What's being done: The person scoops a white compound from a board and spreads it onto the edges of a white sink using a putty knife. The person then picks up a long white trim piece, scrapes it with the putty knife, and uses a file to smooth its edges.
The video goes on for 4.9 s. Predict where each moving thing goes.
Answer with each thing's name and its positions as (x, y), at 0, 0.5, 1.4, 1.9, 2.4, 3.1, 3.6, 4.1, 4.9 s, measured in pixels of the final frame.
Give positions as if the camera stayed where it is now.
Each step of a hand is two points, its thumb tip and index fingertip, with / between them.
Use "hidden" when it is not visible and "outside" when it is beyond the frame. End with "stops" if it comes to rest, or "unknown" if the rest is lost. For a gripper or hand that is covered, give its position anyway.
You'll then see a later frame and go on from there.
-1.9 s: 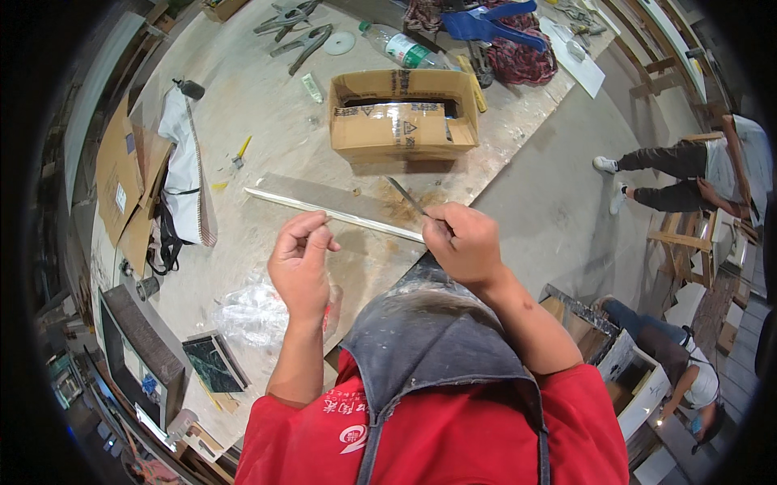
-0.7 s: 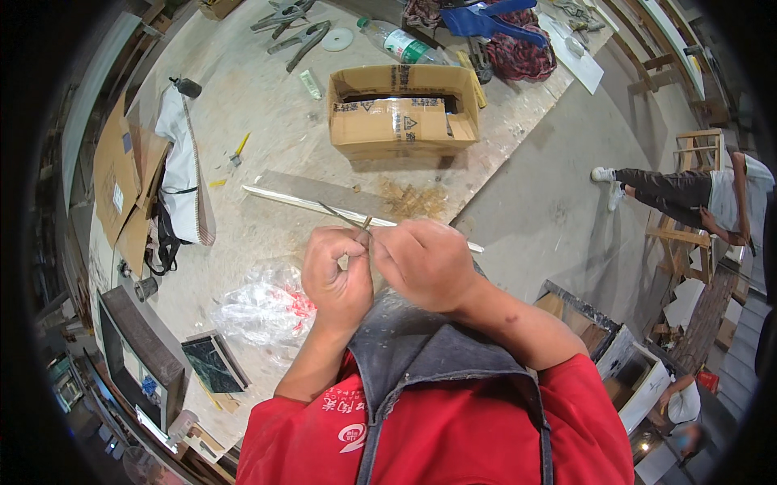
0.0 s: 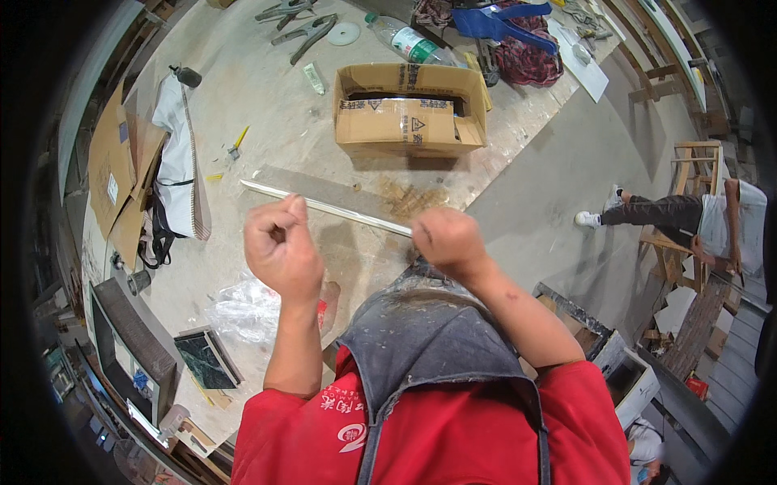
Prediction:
long white trim piece: (350, 212) (350, 212) (350, 212) (350, 212) (350, 212) (365, 222) (352, 221) (357, 224) (267, 169)
thin flat metal blade: (376, 205) (421, 184) stops
left hand: (300, 205)/(292, 217) (256, 229)/(252, 224) (289, 244)/(287, 242) (427, 289)/(422, 282) (388, 269)/(387, 264) (312, 234)/(319, 228) (318, 218)/(327, 215) (321, 217)/(332, 204) (181, 151)/(200, 119)
right hand: (417, 226)/(421, 227) (439, 193)/(439, 192) (462, 212)/(459, 203) (441, 291)/(433, 285) (482, 275)/(482, 272) (480, 254)/(477, 257) (490, 251)/(487, 260) (499, 261)/(495, 267) (489, 242)/(481, 244)

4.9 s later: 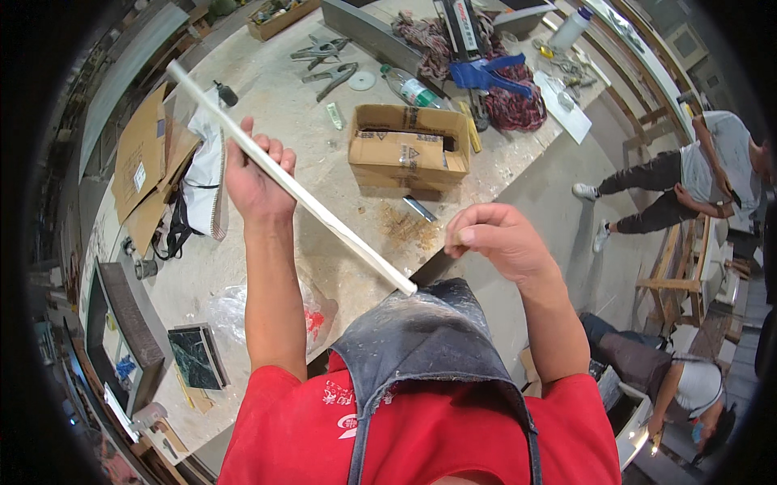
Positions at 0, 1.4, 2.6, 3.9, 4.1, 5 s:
long white trim piece: (289, 184) (318, 175) (235, 229) (306, 194) (304, 200) (272, 150)
small tan shim: hidden (392, 279) (323, 294) hidden hidden hidden
small tan shim: hidden hidden hidden (368, 54) (399, 83) hidden
left hand: (234, 138)/(255, 117) (241, 119)/(264, 102) (185, 179)/(201, 159) (283, 206)/(311, 199) (284, 211)/(310, 203) (374, 135)/(379, 125)
right hand: (466, 235)/(461, 239) (393, 279)/(404, 270) (396, 213)/(399, 210) (379, 54)/(372, 60) (410, 82)/(404, 85) (538, 144)/(536, 146)

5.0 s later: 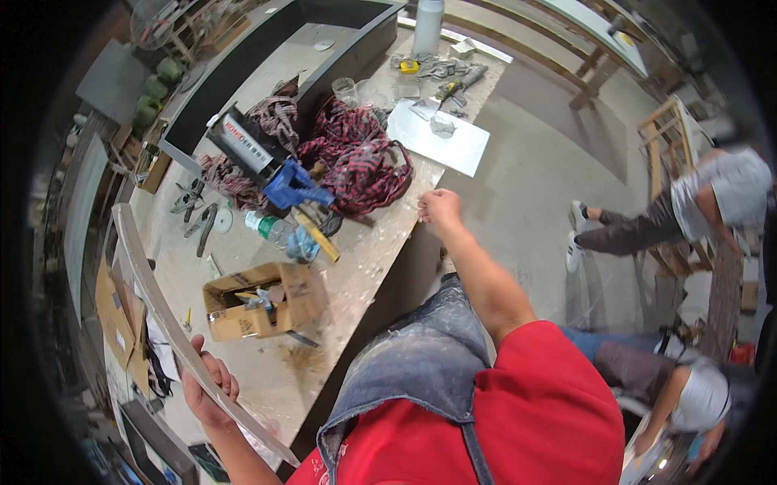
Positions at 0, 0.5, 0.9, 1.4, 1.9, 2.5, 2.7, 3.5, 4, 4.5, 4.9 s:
long white trim piece: (174, 339) (243, 270) (319, 227) (334, 195) (350, 191) (393, 235) (396, 238) (414, 210) (336, 239) (206, 241) (199, 264)
putty knife with yellow-black handle: (437, 99) (437, 99) (438, 101) (493, 116) (491, 113) (481, 33) (469, 30) (478, 23) (489, 41) (492, 84) (482, 68)
left hand: (188, 363)/(199, 334) (275, 300)/(281, 267) (343, 254)/(340, 232) (340, 208)/(347, 197) (351, 213)/(362, 207) (378, 267)/(384, 263) (382, 271)/(388, 268) (380, 274)/(386, 275) (335, 280)/(346, 271) (233, 275)/(238, 241) (229, 292)/(235, 255)
right hand: (421, 198)/(421, 199) (453, 106)/(444, 98) (448, 99)/(442, 93) (501, 139)/(494, 126) (500, 135)/(488, 128) (493, 69)/(467, 66) (483, 76)/(459, 77) (488, 54)/(465, 50) (497, 97)/(487, 99) (477, 156)/(477, 157) (462, 172)/(461, 164)

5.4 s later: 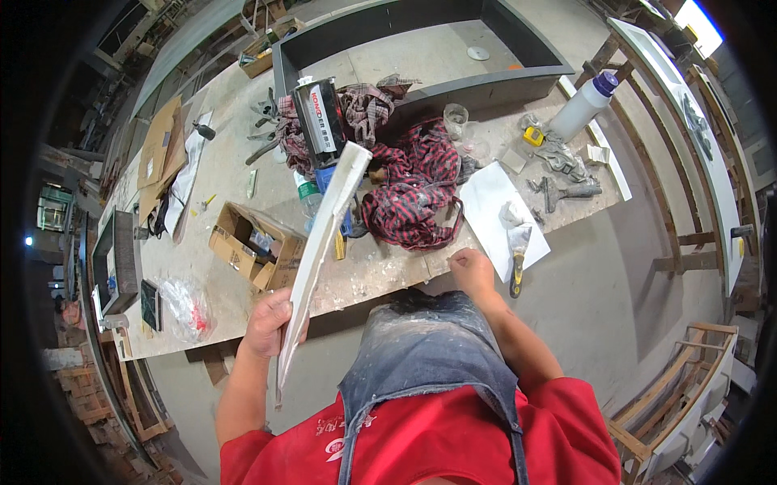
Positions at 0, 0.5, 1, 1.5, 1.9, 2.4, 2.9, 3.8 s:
long white trim piece: (311, 261) (346, 269) (351, 277) (356, 281) (335, 269) (159, 288) (159, 399) (163, 324)
small tan shim: hidden hidden hidden hidden hidden hidden (265, 406) (209, 355)
small tan shim: hidden (426, 201) (424, 207) (430, 209) (394, 178) hidden hidden hidden
left hand: (287, 307)/(309, 287) (314, 307)/(336, 293) (320, 311)/(340, 299) (325, 312)/(341, 304) (309, 307)/(330, 290) (153, 287)/(162, 244) (122, 391)/(114, 363) (136, 309)/(138, 293)
right hand: (453, 259)/(454, 260) (436, 201)/(432, 198) (431, 206)/(434, 207) (437, 213)/(443, 212) (496, 209)/(493, 213) (466, 277)/(465, 278) (363, 310)/(365, 307) (260, 268)/(265, 264)

